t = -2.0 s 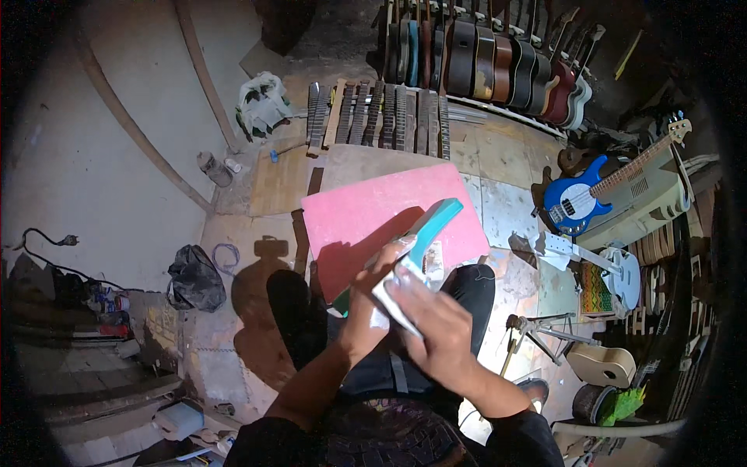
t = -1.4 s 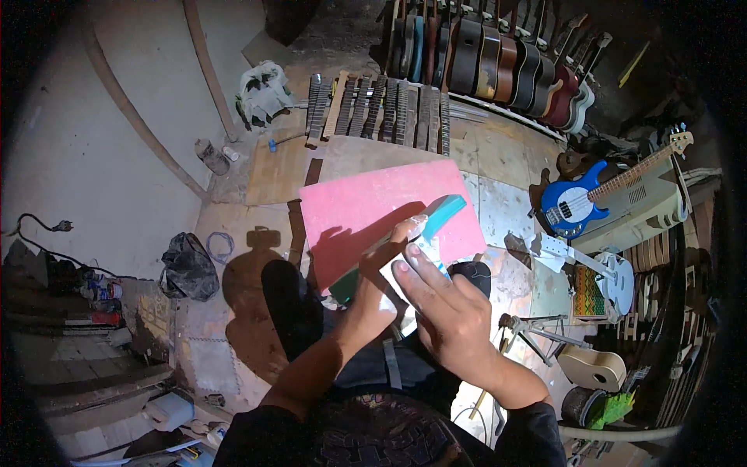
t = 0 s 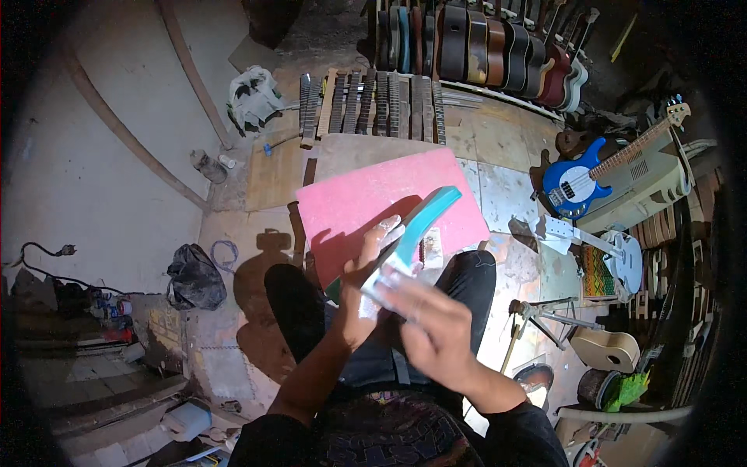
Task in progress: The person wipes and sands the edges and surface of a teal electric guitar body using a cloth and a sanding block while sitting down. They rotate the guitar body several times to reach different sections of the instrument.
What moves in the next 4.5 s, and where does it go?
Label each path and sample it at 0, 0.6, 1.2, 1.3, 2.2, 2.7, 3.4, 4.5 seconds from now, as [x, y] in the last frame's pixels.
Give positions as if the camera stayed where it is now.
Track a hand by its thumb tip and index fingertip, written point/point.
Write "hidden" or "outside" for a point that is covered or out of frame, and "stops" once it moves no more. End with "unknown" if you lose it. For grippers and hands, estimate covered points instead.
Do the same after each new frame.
small white sanding pad: [383, 280] [378, 281] [414, 220] [432, 203] [415, 228] [448, 198] [451, 203] [443, 210]
left hand: [395, 261]/[387, 222] [392, 272]/[380, 236] [392, 280]/[369, 236] [392, 277]/[370, 234] [390, 282]/[375, 253] [396, 286]/[381, 254] [398, 281]/[391, 251] [393, 289]/[380, 255]
right hand: [416, 309]/[385, 276] [413, 307]/[385, 275] [429, 251]/[413, 226] [436, 243]/[423, 217] [434, 252]/[422, 225] [455, 231]/[446, 205] [455, 240]/[448, 212] [450, 242]/[441, 215]

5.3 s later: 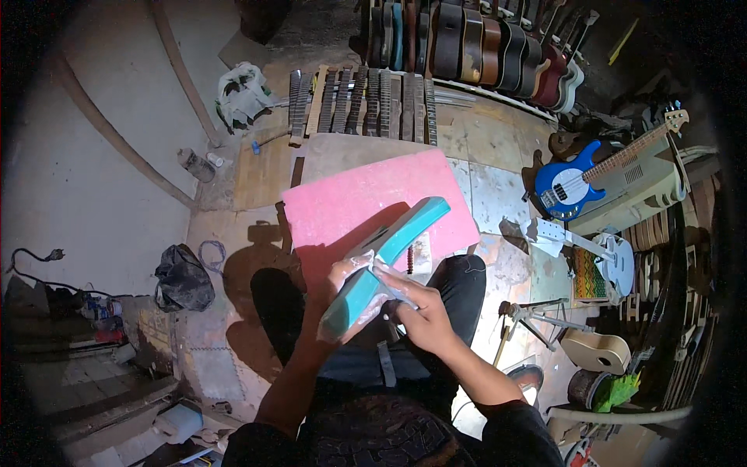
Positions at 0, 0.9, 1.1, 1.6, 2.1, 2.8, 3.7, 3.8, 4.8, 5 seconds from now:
small white sanding pad: [378, 269] [407, 241] [444, 206] [414, 228] [399, 246] [395, 247] [395, 250] [397, 247] [379, 263] [369, 278]
right hand: [405, 299]/[381, 266] [429, 268]/[414, 235] [449, 242]/[443, 210] [428, 258]/[417, 230] [415, 273]/[401, 244] [408, 286]/[387, 253] [419, 276]/[404, 244] [417, 277]/[402, 246] [403, 297]/[378, 264] [402, 306]/[372, 279]

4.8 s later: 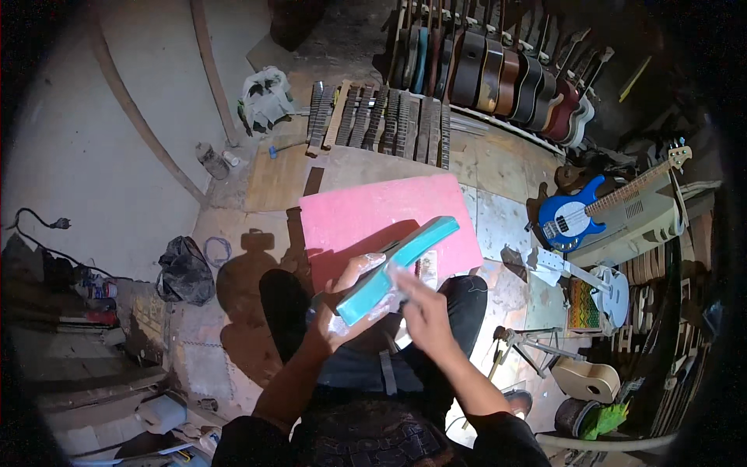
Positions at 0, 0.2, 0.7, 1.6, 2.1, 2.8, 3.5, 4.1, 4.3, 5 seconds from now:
small white sanding pad: [391, 272] [382, 285] [392, 272] [418, 249] [378, 294] [383, 317] [366, 318] [410, 298] [416, 296] [427, 244]
left hand: [389, 302]/[378, 259] [389, 304]/[379, 262] [390, 307]/[378, 263] [389, 305]/[379, 266] [389, 305]/[377, 263] [393, 306]/[388, 266] [399, 288]/[398, 254] [438, 287]/[435, 239] [429, 289]/[425, 241] [391, 304]/[385, 268]
right hand: [411, 307]/[390, 272] [409, 314]/[385, 285] [410, 305]/[392, 274] [433, 275]/[424, 248] [404, 325]/[380, 291] [403, 338]/[376, 308] [406, 352]/[359, 318] [448, 336]/[410, 299] [442, 333]/[411, 294] [435, 272]/[425, 246]

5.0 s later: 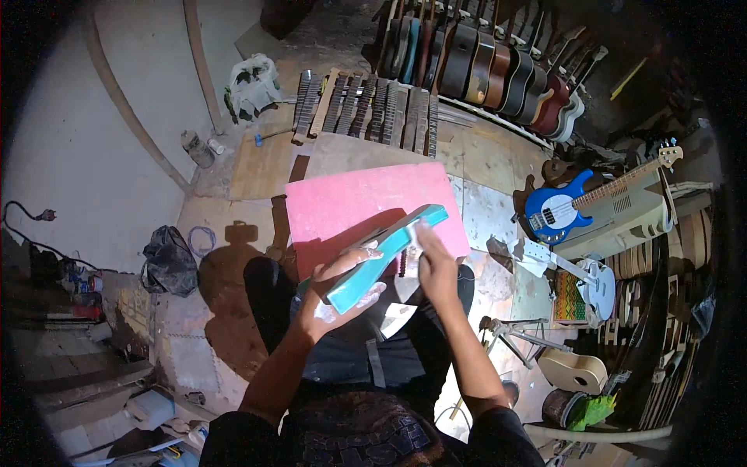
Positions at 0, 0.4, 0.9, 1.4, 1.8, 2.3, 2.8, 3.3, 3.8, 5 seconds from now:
teal electric guitar body: [378, 259] [381, 255] [380, 250] [374, 244] [370, 238] [361, 232] [361, 239] [367, 242] [369, 253] [385, 260]
small white sanding pad: [416, 231] [436, 213] [424, 217] [421, 221] [434, 208] [401, 210] [407, 215] [409, 214] [383, 240] [441, 214]
left hand: [379, 292]/[373, 254] [379, 286]/[370, 254] [371, 276]/[363, 245] [361, 284]/[347, 251] [351, 269]/[341, 240] [342, 259]/[333, 224] [348, 267]/[337, 233] [357, 270]/[347, 237] [368, 278]/[357, 245] [380, 295]/[365, 263]
right hand: [423, 260]/[413, 233] [435, 253]/[426, 221] [429, 248]/[425, 219] [428, 247]/[422, 218] [424, 234]/[426, 208] [405, 236]/[408, 205] [414, 240]/[407, 215] [414, 245]/[407, 218] [404, 264]/[391, 236] [449, 234]/[438, 215]

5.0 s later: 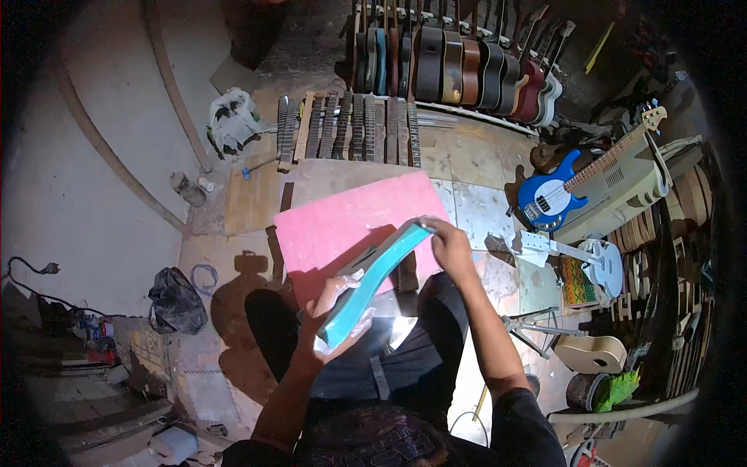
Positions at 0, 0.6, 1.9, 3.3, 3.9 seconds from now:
teal electric guitar body: [370, 280] [367, 280] [358, 275] [349, 284] [360, 266]
small white sanding pad: [425, 223] [400, 241] [413, 231] [351, 274] [425, 216]
left hand: [370, 314]/[350, 286] [368, 310]/[346, 285] [360, 296]/[339, 269] [367, 309]/[346, 261] [358, 292]/[337, 259]
right hand: [435, 242]/[422, 224] [417, 264]/[408, 239] [414, 266]/[407, 237] [387, 319]/[351, 286] [430, 241]/[424, 217]

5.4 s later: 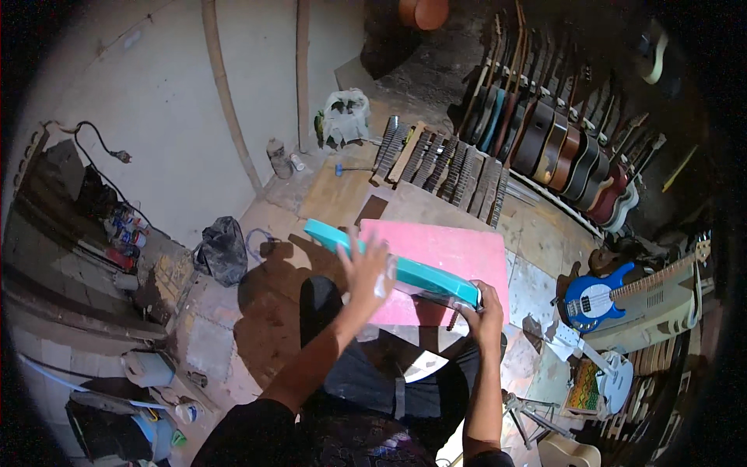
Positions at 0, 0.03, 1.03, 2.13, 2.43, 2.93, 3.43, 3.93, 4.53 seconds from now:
teal electric guitar body: [398, 269] [401, 271] [387, 271] [381, 278] [394, 278] [423, 283] [436, 288] [433, 299] [431, 298]
small white sanding pad: hidden hidden [469, 292] [463, 300] [482, 301] [494, 294] [488, 301] stops
left hand: [392, 260]/[383, 243] [399, 266]/[392, 247] [368, 265]/[356, 241] [317, 245]/[296, 236] [323, 244]/[308, 236] [370, 270]/[352, 250] [455, 305]/[452, 278] [449, 312]/[447, 288] [452, 310]/[449, 286]
right hand: [457, 306]/[473, 282] [454, 306]/[470, 281] [452, 305]/[466, 280] [445, 311]/[459, 287] [460, 310]/[476, 284] [475, 309]/[493, 277] [493, 326]/[507, 302] [481, 329]/[488, 308] [483, 326]/[488, 302]

